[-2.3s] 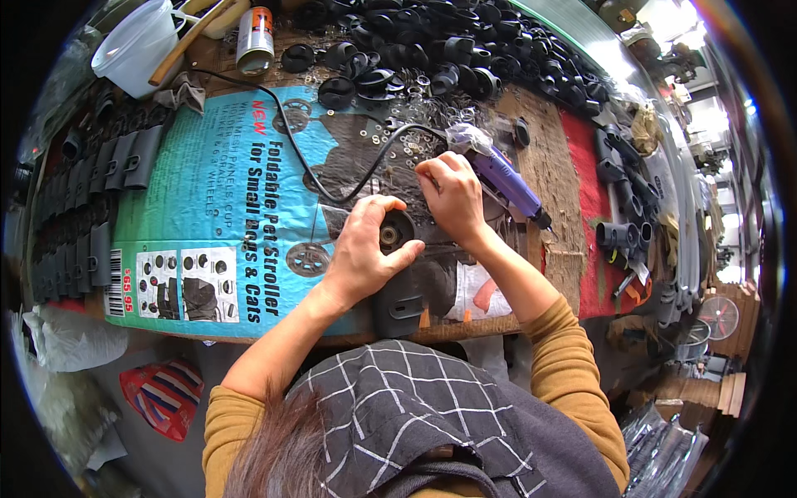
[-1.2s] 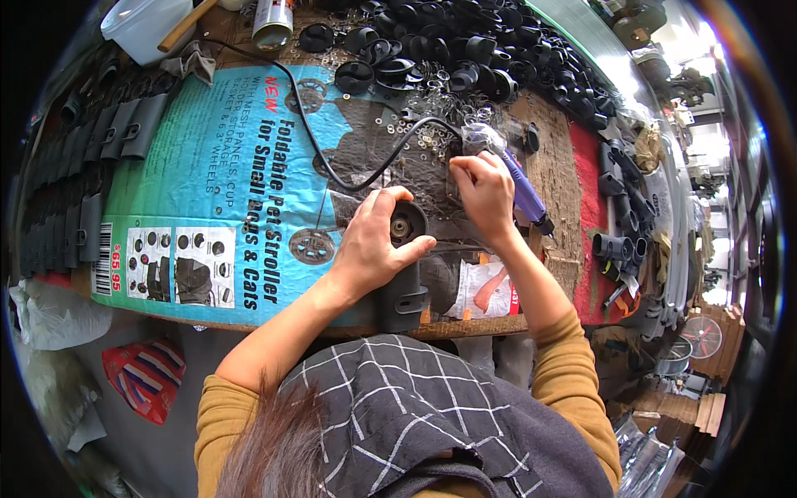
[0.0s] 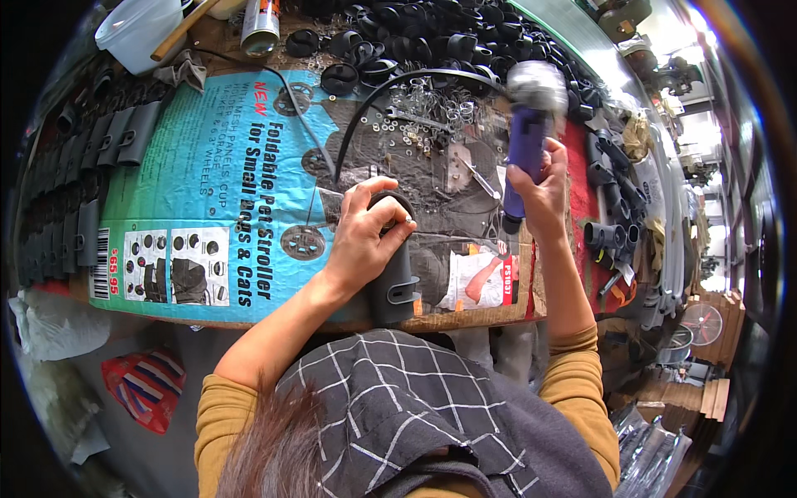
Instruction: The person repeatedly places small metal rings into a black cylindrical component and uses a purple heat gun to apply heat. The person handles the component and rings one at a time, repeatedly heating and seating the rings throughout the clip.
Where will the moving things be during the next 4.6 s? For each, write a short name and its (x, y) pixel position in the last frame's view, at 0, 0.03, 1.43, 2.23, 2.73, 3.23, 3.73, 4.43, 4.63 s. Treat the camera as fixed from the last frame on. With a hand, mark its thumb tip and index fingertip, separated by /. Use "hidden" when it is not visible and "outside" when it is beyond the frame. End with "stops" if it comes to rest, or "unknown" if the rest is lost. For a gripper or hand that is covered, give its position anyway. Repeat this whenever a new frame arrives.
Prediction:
purple electric screwdriver: (527, 143) (535, 149) (563, 209) (550, 226) (526, 220) (505, 198) (566, 152) (526, 185) (526, 185)
dark plastic joint assembly: (392, 261) (392, 262) (394, 262) (393, 265) (397, 265) (395, 265) (392, 263) (601, 171) (610, 163)
small metal screw: (410, 219) (410, 220) (413, 221) (395, 221) (371, 220) (361, 213) hidden hidden hidden
left hand: (409, 228)/(402, 221) (409, 228)/(402, 221) (411, 230)/(403, 223) (412, 232)/(400, 217) (405, 227)/(400, 193) (397, 225)/(399, 189) (404, 221)/(400, 193) (458, 162)/(441, 124) (283, 105)/(272, 91)
right hand: (507, 170)/(531, 141) (507, 172)/(534, 143) (610, 241)/(568, 154) (590, 283)/(515, 171) (524, 265)/(481, 148) (515, 263)/(454, 133) (542, 152)/(558, 144) (600, 172)/(590, 172) (636, 175)/(627, 174)

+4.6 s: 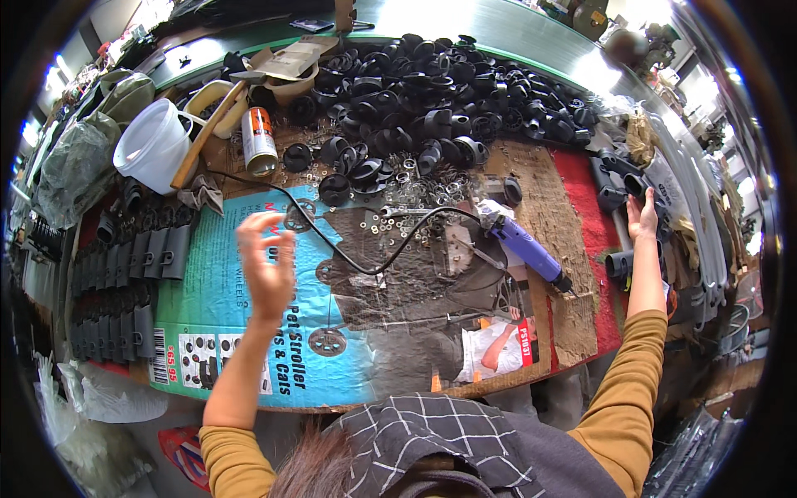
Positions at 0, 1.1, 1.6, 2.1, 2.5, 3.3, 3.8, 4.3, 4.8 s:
black plastic joint cap: hidden hidden hidden (448, 124) (417, 243) (201, 464) hidden hidden hidden
black plastic joint cap: hidden hidden hidden hidden hidden hidden hidden (466, 147) (441, 224)
left hand: (287, 232)/(276, 218) (428, 347)/(391, 294) (431, 340)/(390, 283) (417, 329)/(394, 289) (405, 247)/(395, 225) (199, 480)/(201, 468) (188, 437)/(186, 434) (206, 324)/(193, 309) (351, 291)/(357, 265)
right hand: (645, 184)/(637, 187) (442, 296)/(439, 280) (439, 247)/(442, 227) (452, 121)/(446, 107) (445, 241)/(441, 241) (385, 282)/(376, 270) (395, 265)/(390, 260) (466, 151)/(472, 139) (459, 237)/(457, 238)

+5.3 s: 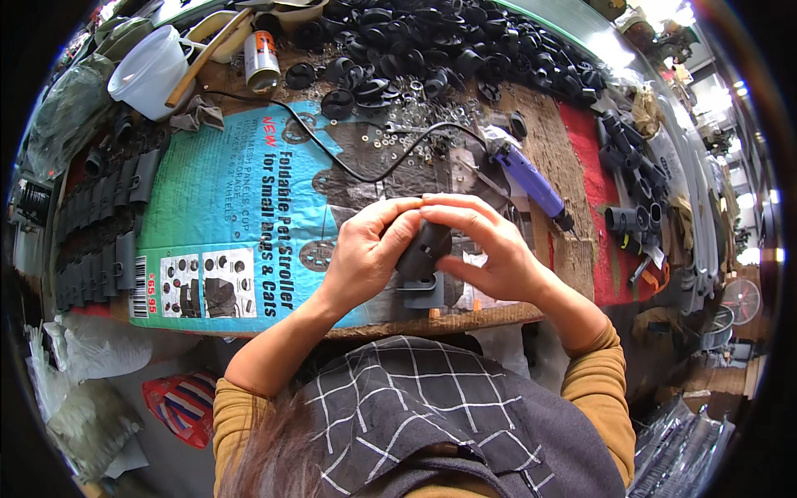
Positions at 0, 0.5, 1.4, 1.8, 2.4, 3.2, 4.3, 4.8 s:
dark plastic joint housing: (422, 274) (420, 258) (422, 269) (422, 269) (424, 271) (396, 252) (381, 278) (385, 278)
black plastic joint cap: (423, 244) (481, 220) (435, 208) (422, 224) (433, 229) (384, 239) hidden hidden
small metal washer: hidden hidden hidden hidden hidden hidden (414, 192) (377, 237)
left hand: (417, 220)/(422, 208) (431, 258)/(398, 195) (424, 263)/(402, 207) (417, 241)/(404, 214) (438, 211)/(425, 223) (397, 259)/(383, 209) (399, 247)/(379, 212) (405, 247)/(382, 208)
right hand: (444, 265)/(428, 221) (486, 236)/(491, 207) (448, 222)/(444, 196) (438, 236)/(432, 212) (434, 243)/(440, 208) (401, 269)/(409, 241) (412, 189)/(417, 189) (406, 218)/(408, 215)

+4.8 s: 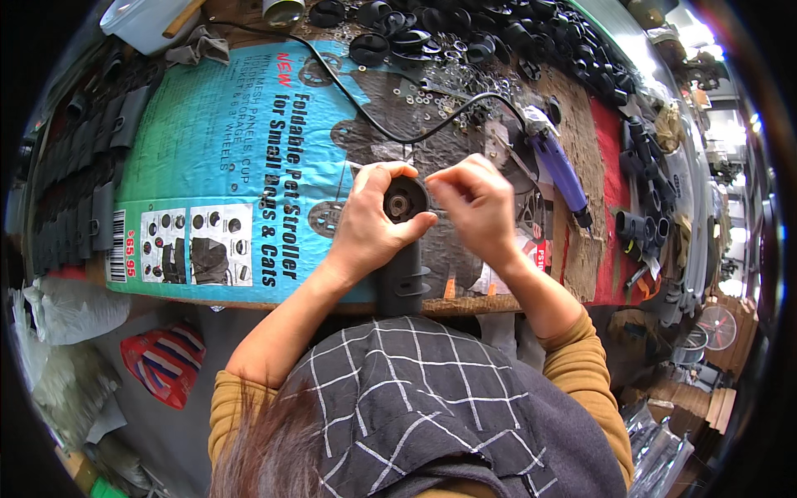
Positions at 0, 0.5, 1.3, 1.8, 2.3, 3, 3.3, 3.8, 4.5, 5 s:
purple electric screwdriver: (558, 168) (558, 168) (558, 168) (554, 154) (624, 211) (611, 225) (615, 226) (612, 232) (588, 240) (578, 208)
dark plastic joint housing: (402, 251) (427, 249) (429, 251) (430, 249) (428, 248) (428, 249) (428, 251) (428, 251) (427, 259) (431, 249)
small metal screw: hidden (495, 217) (453, 210) (451, 206) (452, 206) (455, 207) (456, 205) (456, 207) (435, 207) (423, 199)
small metal washer: (398, 204) (427, 202) hidden hidden hidden hidden hidden hidden hidden hidden
left hand: (428, 220)/(409, 173) (457, 227)/(440, 173) (456, 220)/(447, 194) (448, 215)/(446, 204) (449, 213)/(449, 202) (450, 214)/(452, 202) (452, 214)/(451, 202) (453, 216)/(450, 206) (443, 217)/(439, 196) (440, 210)/(442, 172)
right hand: (436, 189)/(437, 186) (474, 216)/(480, 209) (462, 213)/(471, 211) (552, 181)/(566, 151) (603, 208)/(586, 175) (627, 242)/(609, 162) (625, 247)/(592, 166) (612, 251)/(583, 175) (555, 258)/(538, 171) (532, 236)/(526, 150)

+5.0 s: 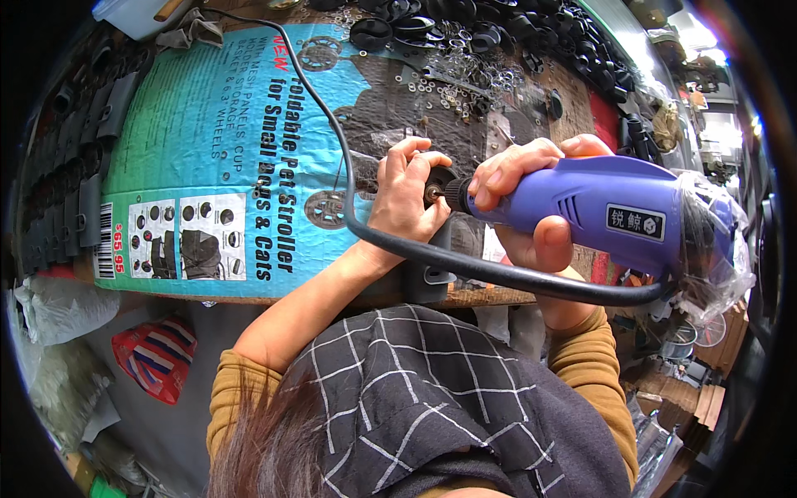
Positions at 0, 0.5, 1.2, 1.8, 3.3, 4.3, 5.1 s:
purple electric screwdriver: (593, 209) (636, 148) (557, 141) stops
dark plastic joint housing: (431, 242) (429, 237) (585, 163) hidden hidden hidden hidden
metal coil spring: hidden hidden hidden hidden hidden (430, 12) (460, 189)
tangled bunch of metal springs: hidden hidden hidden hidden (505, 22) (359, 23) (381, 40)
left hand: (440, 201)/(443, 162) (447, 194)/(442, 161) (549, 163)/(533, 115) (221, 80)/(209, 67) (430, 138)/(417, 114) outside/(370, 19) (453, 229)/(436, 155)
right hand: (550, 237)/(541, 146) (600, 131)/(602, 118) (595, 160)/(581, 157) (531, 41)/(528, 19) (528, 4)/(532, 10) (433, 18)/(442, 1) (461, 197)/(455, 178)

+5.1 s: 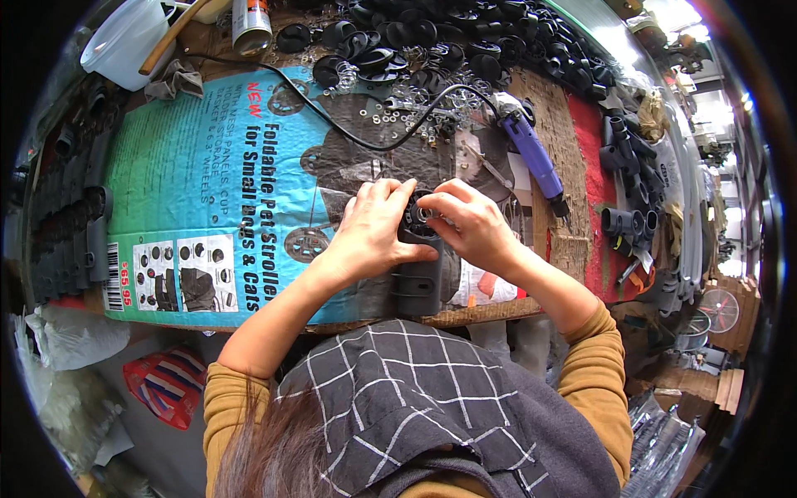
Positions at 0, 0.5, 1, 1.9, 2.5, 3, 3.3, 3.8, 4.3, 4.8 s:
dark plastic joint housing: (418, 255) (414, 254) (415, 250) (415, 254) (416, 257) (419, 259) (427, 275) (445, 270) (403, 236) (401, 261)
black plastic joint cap: hidden hidden (476, 51) (481, 207) (422, 210) (428, 220) (452, 232) (446, 247) hidden hidden
left hand: (429, 253)/(407, 182) (423, 260)/(402, 189) (425, 260)/(402, 192) (428, 235)/(408, 177) (416, 237)/(396, 189) (428, 215)/(400, 214) (454, 219)/(440, 214) (470, 296)/(426, 238) (409, 237)/(378, 177) (416, 235)/(402, 196)
right hand: (433, 221)/(425, 203) (485, 70)/(499, 68) (486, 54)/(484, 37) (480, 230)/(487, 199) (435, 227)/(426, 196) (427, 232)/(425, 204) (448, 259)/(458, 197) (437, 290)/(449, 253) (407, 227)/(410, 211) (417, 132)/(416, 126)

